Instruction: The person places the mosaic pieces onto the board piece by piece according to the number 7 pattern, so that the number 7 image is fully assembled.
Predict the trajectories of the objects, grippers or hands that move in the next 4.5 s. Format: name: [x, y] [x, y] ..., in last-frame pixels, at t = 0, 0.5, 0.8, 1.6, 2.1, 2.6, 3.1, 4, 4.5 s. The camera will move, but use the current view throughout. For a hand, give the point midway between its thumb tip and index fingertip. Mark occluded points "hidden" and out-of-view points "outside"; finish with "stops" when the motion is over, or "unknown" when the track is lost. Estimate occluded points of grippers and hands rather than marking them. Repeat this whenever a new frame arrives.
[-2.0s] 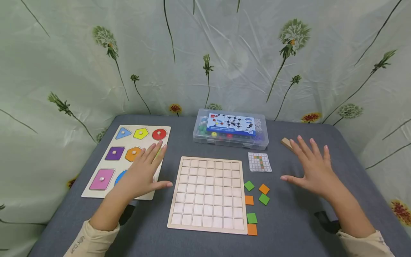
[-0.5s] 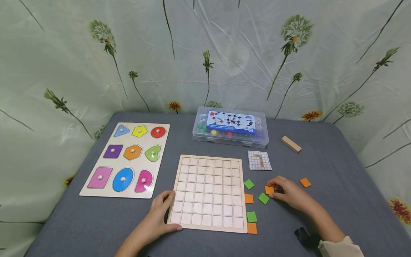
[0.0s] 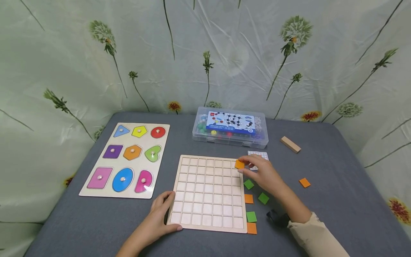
orange square mosaic tile: [240, 164] [204, 166] [201, 171] stops
green square mosaic tile: [249, 184] [249, 184] [249, 184] [249, 184] [249, 184] [249, 185] [247, 180] [209, 171] [210, 171]
right hand: [236, 167] [201, 168] [198, 172] [202, 168] [243, 173] [248, 187] [245, 182] [206, 173] [207, 173]

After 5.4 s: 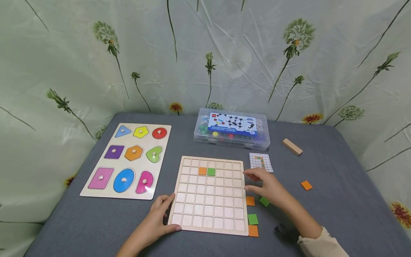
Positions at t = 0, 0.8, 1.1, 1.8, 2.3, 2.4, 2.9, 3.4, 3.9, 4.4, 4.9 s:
orange square mosaic tile: [250, 201] [251, 197] [240, 176] [220, 172] stops
green square mosaic tile: [265, 201] [265, 201] [265, 201] [265, 201] [265, 201] [265, 201] [265, 201] [266, 203] [256, 189] [226, 178] [220, 180]
right hand: [241, 182] [250, 199] [239, 178] [218, 174] [224, 171] [229, 170] [260, 194] [263, 203] [254, 192] [223, 179] [218, 182]

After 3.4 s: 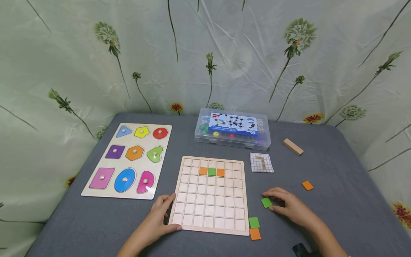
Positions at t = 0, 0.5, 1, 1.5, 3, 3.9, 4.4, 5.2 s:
green square mosaic tile: [266, 203] [257, 189] [226, 178] [221, 180] stops
orange square mosaic tile: [255, 234] [255, 234] [255, 234] [255, 234] [255, 234] [258, 219] [234, 192] [220, 190]
right hand: [264, 203] [254, 192] [224, 179] [218, 182] [253, 226] [255, 223] [232, 195] [218, 192]

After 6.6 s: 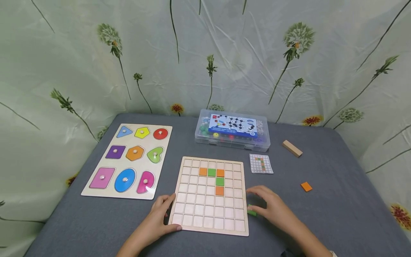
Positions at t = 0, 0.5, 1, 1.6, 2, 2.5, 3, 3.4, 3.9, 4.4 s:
green square mosaic tile: [252, 212] [252, 209] [252, 203] [222, 201] stops
orange square mosaic tile: [306, 187] [306, 187] [306, 187] [306, 187] [306, 187] [306, 187] [306, 187] [306, 187] [303, 184] [259, 184]
right hand: [245, 202] [251, 215] [251, 207] [220, 203] [218, 204] [242, 189] [288, 179] [300, 183] [301, 185] [258, 186]

